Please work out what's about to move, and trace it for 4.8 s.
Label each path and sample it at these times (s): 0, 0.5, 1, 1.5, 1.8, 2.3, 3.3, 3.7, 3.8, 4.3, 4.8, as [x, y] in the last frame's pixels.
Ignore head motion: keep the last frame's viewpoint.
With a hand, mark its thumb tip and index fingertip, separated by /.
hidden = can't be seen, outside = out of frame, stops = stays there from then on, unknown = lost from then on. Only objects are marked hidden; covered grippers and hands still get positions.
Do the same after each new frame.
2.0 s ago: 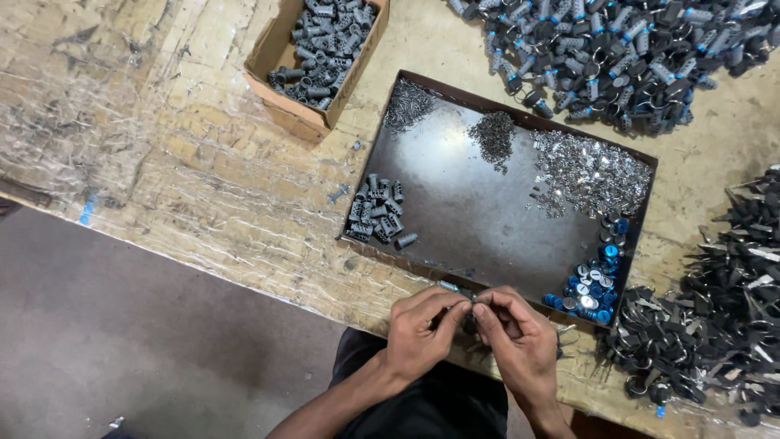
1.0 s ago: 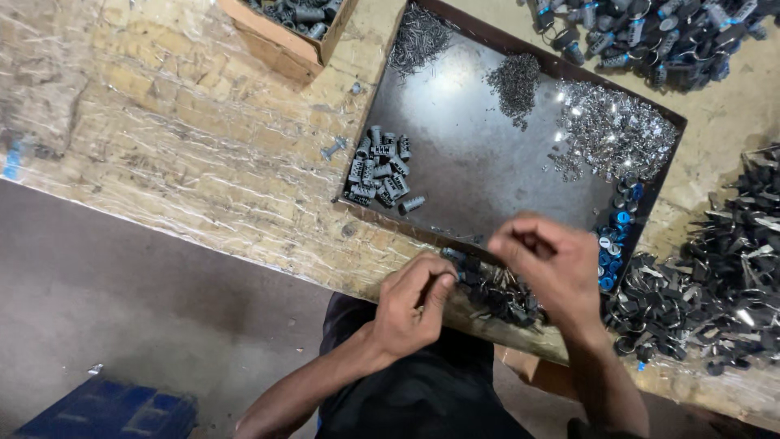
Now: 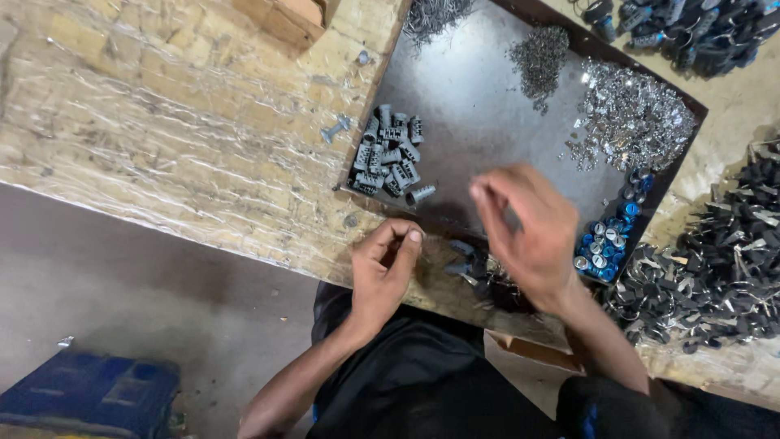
gray slotted lock cylinder: [420, 194] [420, 194] [420, 194] [420, 194] [420, 194] [472, 179] [481, 294] [483, 292] [482, 291] [481, 289] [486, 295]
left hand: [419, 236]/[424, 240] [461, 265]/[468, 263] [458, 278]/[466, 272] [447, 266]/[456, 265] [432, 260]/[441, 261] [409, 245]/[415, 255] [466, 283]/[464, 288] [469, 281]/[468, 286] [468, 281]/[464, 286] [473, 282]/[465, 283] [476, 292]/[476, 284]
right hand: [472, 188]/[477, 181] [478, 275]/[491, 274] [472, 280]/[486, 270] [455, 271]/[461, 256] [448, 257]/[450, 241] [481, 194]/[479, 178] [491, 293]/[478, 285] [493, 291]/[482, 282] [492, 290]/[482, 280] [491, 288]/[482, 277] [495, 295]/[489, 279]

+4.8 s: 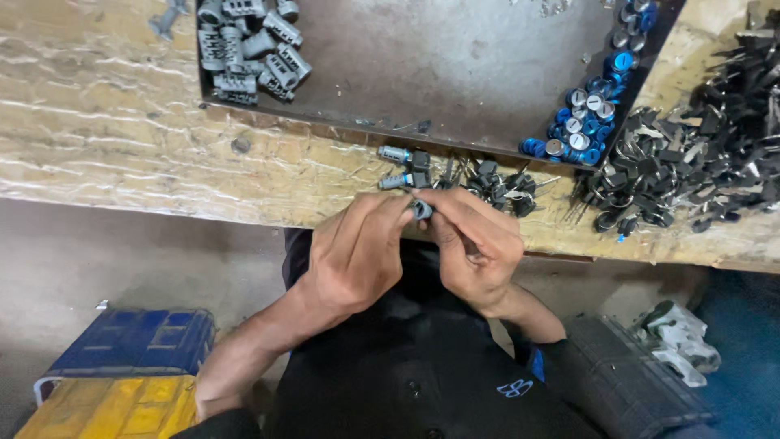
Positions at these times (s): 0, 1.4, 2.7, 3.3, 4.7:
gray slotted lock cylinder: [420, 210] [368, 155] [407, 227] [398, 192] [399, 182]
blue lock cap: hidden [515, 76] [408, 224] [401, 191] [410, 181]
black-headed keys on a ring: hidden hidden hidden [448, 199] [425, 185]
left hand: [405, 208]/[401, 199] [363, 155]/[361, 149] [404, 222]/[408, 214] [404, 194]/[409, 184] [410, 191]/[406, 164]
right hand: [438, 207]/[426, 189] [552, 83]/[556, 77] [416, 244]/[424, 226] [460, 195]/[463, 195] [530, 13]/outside

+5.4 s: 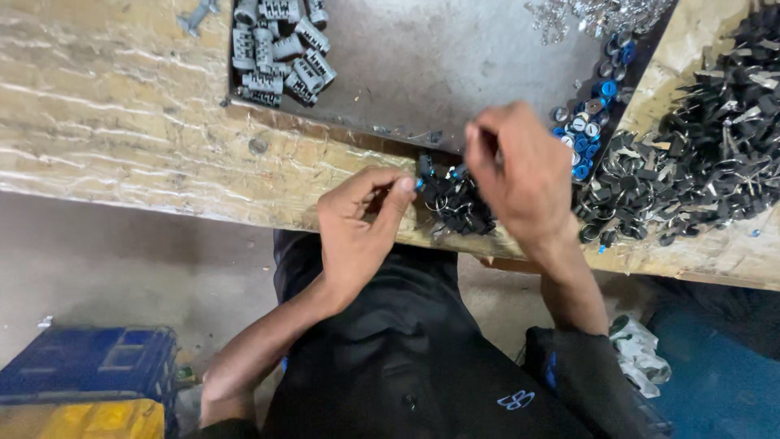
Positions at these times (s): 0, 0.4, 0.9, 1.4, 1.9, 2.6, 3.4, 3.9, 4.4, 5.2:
left hand: [409, 184]/[410, 175] [379, 183]/[385, 177] [356, 147]/[352, 144] [354, 166]/[358, 168] [411, 187]/[410, 184] [420, 193]/[415, 194] [378, 156]/[379, 163] [373, 150]/[375, 157] [373, 149]/[372, 156] [372, 142]/[371, 151]
right hand: [464, 134]/[476, 128] [406, 208]/[391, 183] outside [418, 121]/[413, 117] [434, 186]/[422, 187] [440, 188]/[430, 185] [667, 320]/[640, 280] [605, 423]/[583, 426] [562, 435]/outside [507, 413]/[528, 429]

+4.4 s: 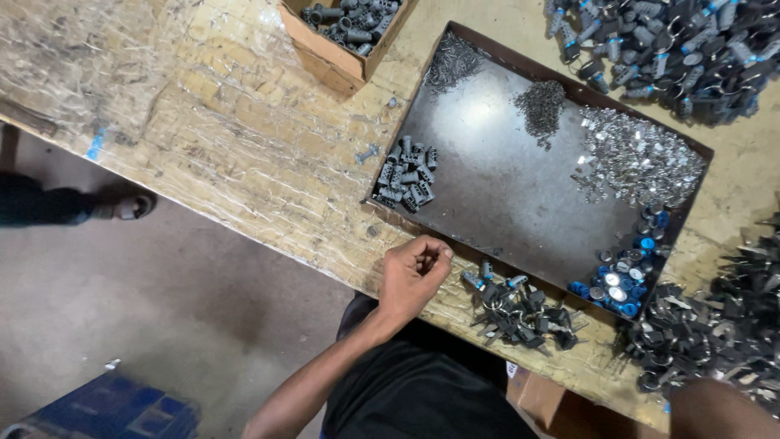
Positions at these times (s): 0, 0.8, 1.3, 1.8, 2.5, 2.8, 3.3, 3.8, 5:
left hand: [448, 253]/[446, 259] [449, 248]/[446, 255] [450, 248]/[448, 253] [450, 249]/[448, 254] [449, 253]/[447, 259] [446, 259]/[444, 263] [449, 262]/[444, 263] [448, 260]/[444, 262] [465, 284]/[475, 285]
right hand: outside outside [563, 399]/[573, 366] [486, 432]/[461, 430] outside/[594, 409] [516, 167]/[512, 155] [472, 123]/[469, 112] [470, 127]/[478, 121] [478, 288]/[491, 286]

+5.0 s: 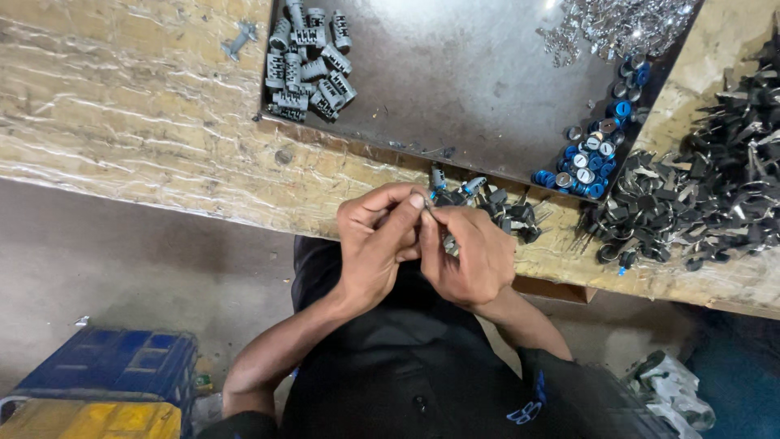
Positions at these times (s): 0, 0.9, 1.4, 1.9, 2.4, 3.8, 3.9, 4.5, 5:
gray slotted lock cylinder: hidden hidden [442, 184] [462, 235] [455, 241] [408, 200] [407, 200] [429, 296] [426, 274]
blue lock cap: hidden hidden hidden hidden hidden [534, 120] [531, 117] [446, 283] [428, 270]
left hand: [414, 201]/[425, 200] [383, 175]/[384, 179] [391, 179]/[400, 192] [443, 227]/[443, 240] [448, 237]/[438, 240] [406, 197]/[406, 189] [405, 197]/[406, 187] [441, 287]/[436, 280] [435, 270]/[442, 263]
right hand: [428, 207]/[442, 204] [329, 63]/[324, 7] [447, 187]/[454, 165] [468, 243]/[471, 224] [457, 250]/[461, 231] [549, 136]/[553, 106] [543, 131]/[543, 108] [444, 292]/[452, 275] [437, 279]/[440, 267]

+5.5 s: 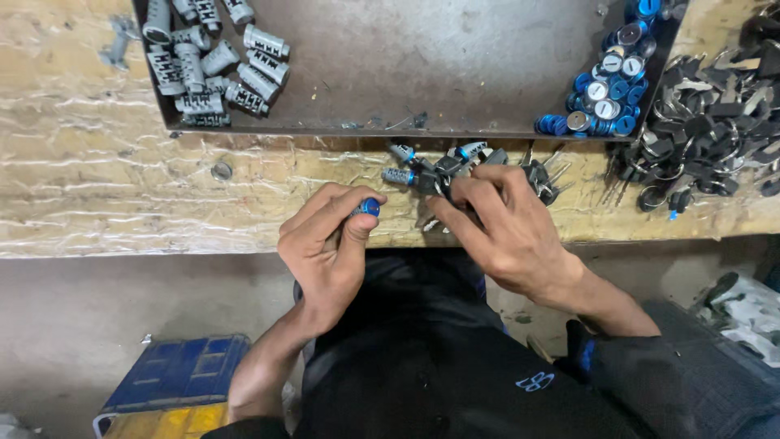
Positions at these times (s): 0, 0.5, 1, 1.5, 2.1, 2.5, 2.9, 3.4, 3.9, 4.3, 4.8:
gray slotted lock cylinder: [362, 210] [394, 205] [394, 194] [395, 184] [408, 200] stops
blue lock cap: [369, 207] [400, 203] [401, 191] [401, 181] [420, 200] stops
black-headed keys on a ring: [448, 210] [442, 210] [416, 208] [428, 198] stops
left hand: [377, 208]/[376, 192] [409, 208]/[407, 189] [403, 194]/[405, 177] [402, 198]/[399, 166] [399, 180]/[402, 175] [426, 215]/[435, 224] [366, 180]/[360, 168] [329, 172]/[329, 166] [413, 215]/[416, 215] [424, 209]/[423, 208] [359, 186]/[361, 188]
right hand: [460, 226]/[435, 195] [448, 201]/[449, 190] [429, 183]/[426, 175] outside [514, 74]/[504, 71] [449, 209]/[440, 192] outside outside [440, 214]/[436, 214] [443, 209]/[440, 205] [403, 44]/[395, 27]

